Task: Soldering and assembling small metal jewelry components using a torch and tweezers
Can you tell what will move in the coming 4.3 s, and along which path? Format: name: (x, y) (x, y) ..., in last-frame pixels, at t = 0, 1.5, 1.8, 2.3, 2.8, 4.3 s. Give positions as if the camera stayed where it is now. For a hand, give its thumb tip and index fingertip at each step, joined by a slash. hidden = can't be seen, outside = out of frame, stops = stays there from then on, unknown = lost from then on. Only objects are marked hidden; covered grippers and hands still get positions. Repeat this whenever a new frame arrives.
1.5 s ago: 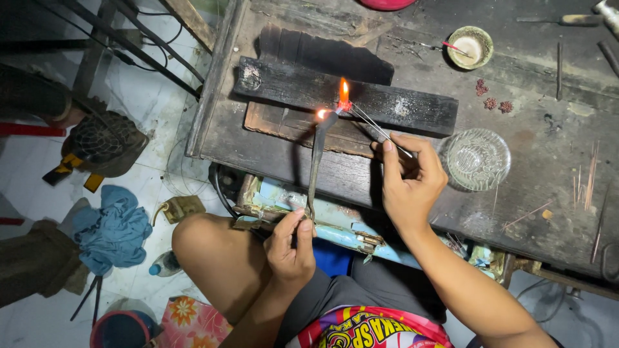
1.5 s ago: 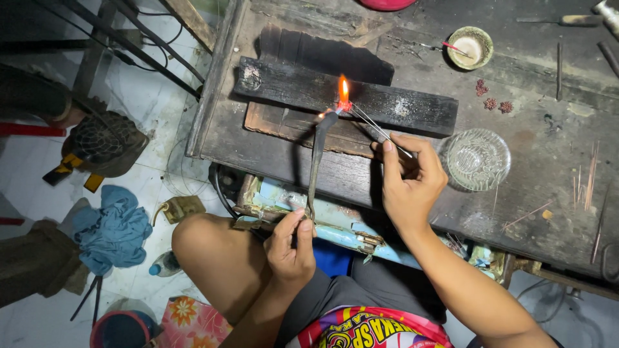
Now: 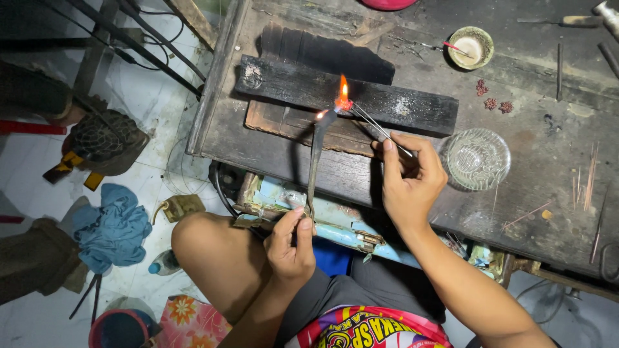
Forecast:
metal gas torch with bent nozzle: (311, 185) (313, 184) (314, 184) (52, 21) (177, 66) hidden
steel tweezers: (382, 130) (386, 129) (388, 130) (388, 141) (388, 146) (329, 185)
left hand: (305, 222)/(300, 210) (307, 220)/(302, 207) (306, 220)/(304, 205) (54, 32)/outside (201, 60)/(204, 51) (349, 194)/(352, 184)
right hand: (391, 141)/(394, 140) (396, 141)/(397, 141) (393, 142)/(398, 140) (394, 153)/(401, 153) (390, 161)/(400, 172) (339, 211)/(345, 220)

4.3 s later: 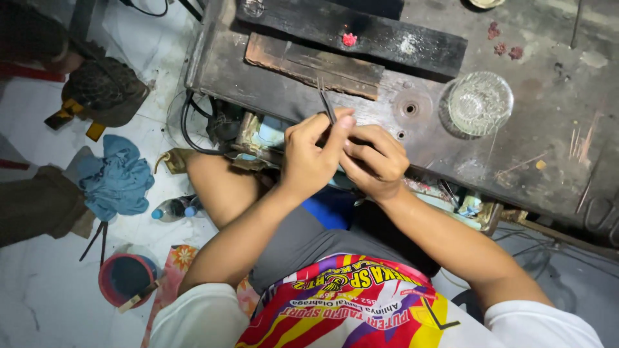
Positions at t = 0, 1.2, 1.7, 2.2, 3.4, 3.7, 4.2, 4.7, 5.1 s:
steel tweezers: (330, 111) outside (326, 1) outside (317, 7) (313, 6) outside outside (326, 58)
light blue tool drawer: (411, 189) (411, 189) (411, 189) (411, 189) (411, 189) (411, 189) (360, 173) (357, 205) (354, 200)
left hand: (349, 121)/(353, 111) outside outside/(328, 1) outside (311, 3)/(315, 8) (307, 2)/(312, 5) outside (338, 5)/(338, 3) (322, 63)/(318, 73)
right hand: (338, 139)/(343, 150) (302, 180)/(316, 179) (304, 179)/(318, 178) (304, 178)/(318, 177) (302, 177)/(316, 175) (304, 178)/(316, 175) (322, 184)/(333, 177) (293, 245)/(305, 238) (335, 188)/(344, 182)

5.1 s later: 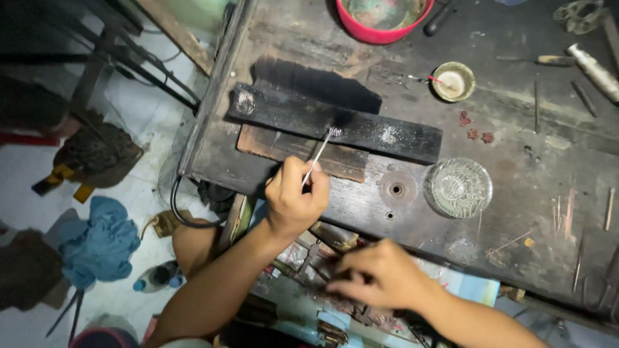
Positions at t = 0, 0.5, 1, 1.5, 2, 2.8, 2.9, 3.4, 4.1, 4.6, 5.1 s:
steel tweezers: (315, 160) (312, 99) (304, 121) (299, 121) (301, 117) (331, 125) (349, 162) (363, 213) (372, 216) (373, 217) (361, 217)
patterned clear glass bowl: (459, 188) (459, 188) (459, 188) (459, 188) (459, 188) (459, 188) (459, 188) (421, 200) (404, 203) stops
left hand: (311, 165)/(308, 174) (292, 99)/(304, 98) (295, 120)/(299, 120) (295, 119)/(300, 121) (296, 116)/(302, 120) (319, 135)/(317, 132) (354, 165)/(351, 163) (366, 214)/(364, 211) (373, 220)/(372, 216) (375, 219)/(374, 216) (364, 219)/(361, 216)
right hand: (328, 289)/(337, 279) (339, 258)/(348, 254) (338, 253)/(347, 251) (337, 253)/(345, 250) (339, 250)/(346, 249) (452, 202)/(474, 186) (476, 195)/(525, 168) (401, 226)/(463, 179) (383, 229)/(442, 188) (382, 230)/(439, 188) (386, 228)/(444, 185)

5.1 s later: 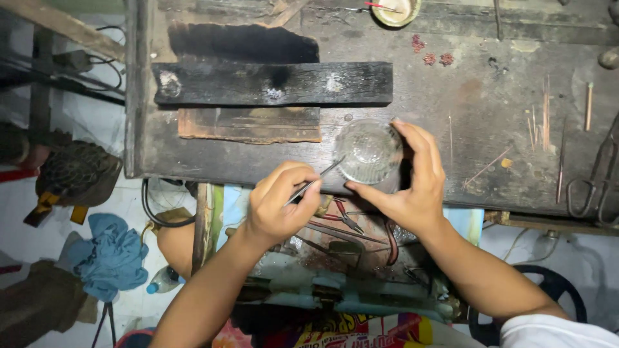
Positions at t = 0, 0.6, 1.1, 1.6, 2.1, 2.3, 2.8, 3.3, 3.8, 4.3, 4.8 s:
steel tweezers: (313, 181) (259, 202) (277, 198) (289, 193) (287, 193) (281, 191) (288, 194) (244, 183) (243, 180) (246, 185) (248, 184)
patterned clear glass bowl: (368, 152) (408, 131) (408, 132) (409, 131) (408, 131) (408, 131) (407, 131) (408, 131) (426, 121) stops
left hand: (316, 182)/(314, 179) (258, 203)/(258, 203) (279, 201)/(285, 205) (289, 190)/(299, 202) (287, 190)/(297, 201) (282, 192)/(293, 200) (289, 193)/(297, 204) (253, 181)/(247, 174) (247, 177)/(246, 176) (252, 184)/(252, 183) (251, 182)/(250, 181)
right hand: (349, 184)/(397, 126) (385, 152)/(437, 111) (385, 151)/(438, 111) (385, 151)/(435, 111) (384, 151)/(433, 112) (385, 151)/(433, 112) (383, 150)/(433, 112) (386, 151)/(434, 111) (403, 139)/(454, 106) stops

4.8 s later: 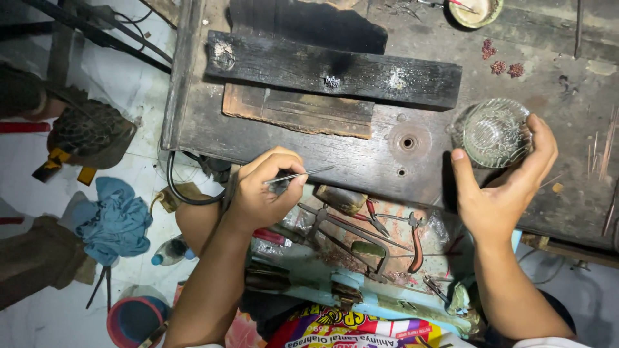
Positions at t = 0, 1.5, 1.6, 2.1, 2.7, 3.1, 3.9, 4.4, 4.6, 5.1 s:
steel tweezers: (297, 175) (280, 141) (274, 108) (283, 89) (286, 91) (287, 91) (283, 90) (348, 172) (342, 167) (341, 159)
left hand: (302, 174)/(299, 172) (294, 140)/(293, 145) (285, 103)/(288, 113) (290, 78)/(288, 84) (290, 79)/(291, 84) (290, 79)/(291, 84) (288, 80)/(288, 84) (354, 182)/(354, 178) (342, 176)/(339, 175) (194, 127)/(210, 134)
right hand: (462, 148)/(532, 122) (464, 151)/(535, 121) (464, 151)/(536, 121) (463, 150)/(536, 118) (463, 150)/(534, 118) (463, 150)/(535, 118) (461, 151)/(535, 118) (406, 217)/(416, 219) (317, 335)/(321, 290) (324, 305)/(323, 284)

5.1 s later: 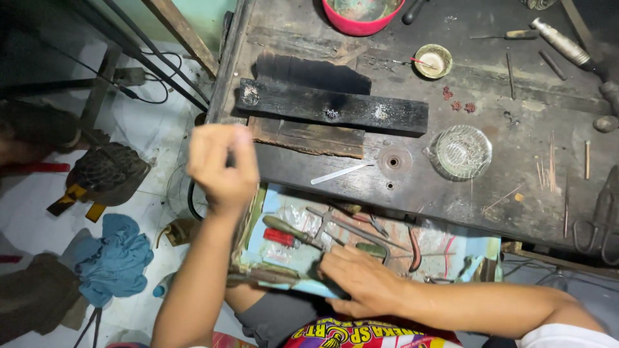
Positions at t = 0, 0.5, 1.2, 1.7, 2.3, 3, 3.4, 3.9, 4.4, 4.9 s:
metal gas torch with bent nozzle: hidden hidden (197, 237) (352, 202) (381, 216) (359, 217) (332, 206) (306, 201) (303, 201) (311, 197)
light blue tool drawer: (360, 246) (357, 224) (367, 226) stops
red lighter: (280, 237) (280, 237) (280, 237) (290, 215) (302, 189) (296, 195) stops
left hand: (236, 132)/(246, 140) (204, 120)/(211, 125) (272, 263)/(273, 252) (290, 196)/(290, 193) (319, 203)/(312, 203) (336, 188)/(345, 209) (326, 243)/(327, 232) (306, 231)/(301, 220) (307, 233)/(300, 220) (311, 228)/(309, 218)
right hand: (329, 299)/(327, 279) (337, 252)/(348, 234) (289, 271)/(290, 257) (350, 246)/(333, 237) (374, 273)/(389, 237) (348, 273)/(367, 232) (330, 269)/(341, 220) (427, 283)/(458, 237) (465, 244)/(471, 244) (340, 214)/(344, 187)

